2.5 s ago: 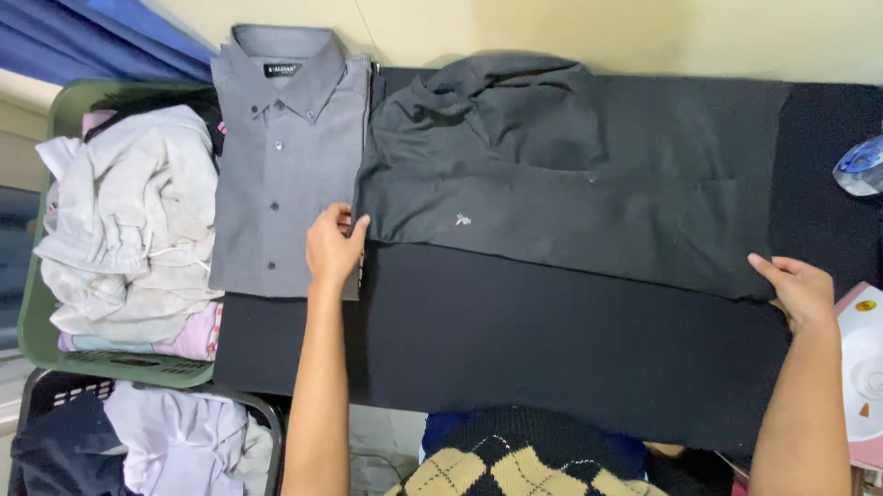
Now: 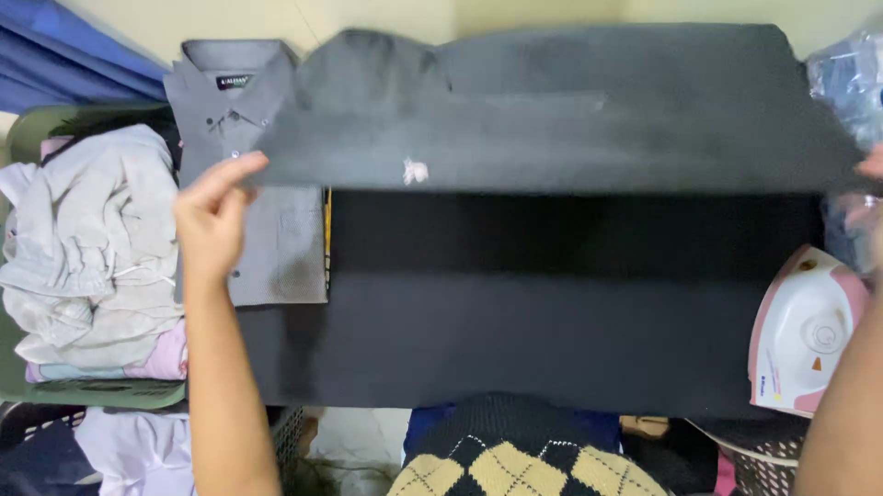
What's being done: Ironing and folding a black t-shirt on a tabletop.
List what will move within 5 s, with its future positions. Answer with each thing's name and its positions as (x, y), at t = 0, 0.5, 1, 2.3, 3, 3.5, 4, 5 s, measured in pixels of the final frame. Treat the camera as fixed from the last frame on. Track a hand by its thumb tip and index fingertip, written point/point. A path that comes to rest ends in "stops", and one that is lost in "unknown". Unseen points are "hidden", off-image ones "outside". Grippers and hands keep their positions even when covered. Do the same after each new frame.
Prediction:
black t-shirt: (552, 117) (535, 210) (540, 220) (533, 216) (536, 218) (532, 218) (529, 216) (537, 202)
left hand: (238, 195)/(260, 165) (306, 307)/(326, 292) (451, 296)/(433, 257) (324, 283)/(316, 293) (335, 292)/(315, 295) (453, 311)/(442, 270) (436, 318)/(415, 273) (351, 180)/(341, 176)

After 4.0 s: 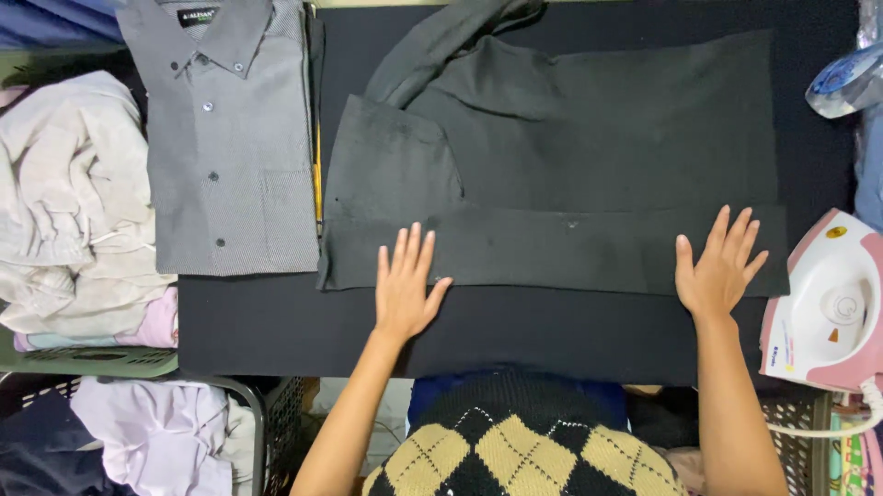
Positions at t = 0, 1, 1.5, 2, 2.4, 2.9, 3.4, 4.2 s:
black t-shirt: (552, 168) (564, 152) (571, 148) (557, 169) (565, 168) (559, 186) (571, 212) (562, 209)
left hand: (450, 278)/(427, 231) (354, 127)/(342, 122) (365, 163)/(361, 152) (347, 88)/(343, 77) (387, 81)/(390, 48) (313, 122)/(335, 126) (371, 188)/(360, 172) (359, 206)/(350, 211)
right hand: (679, 239)/(728, 209) (442, 152)/(456, 142) (530, 187)/(516, 176) (699, 80)/(708, 47) (713, 65)/(718, 56) (779, 163)/(791, 165) (500, 165)/(506, 157) (476, 200)/(494, 167)

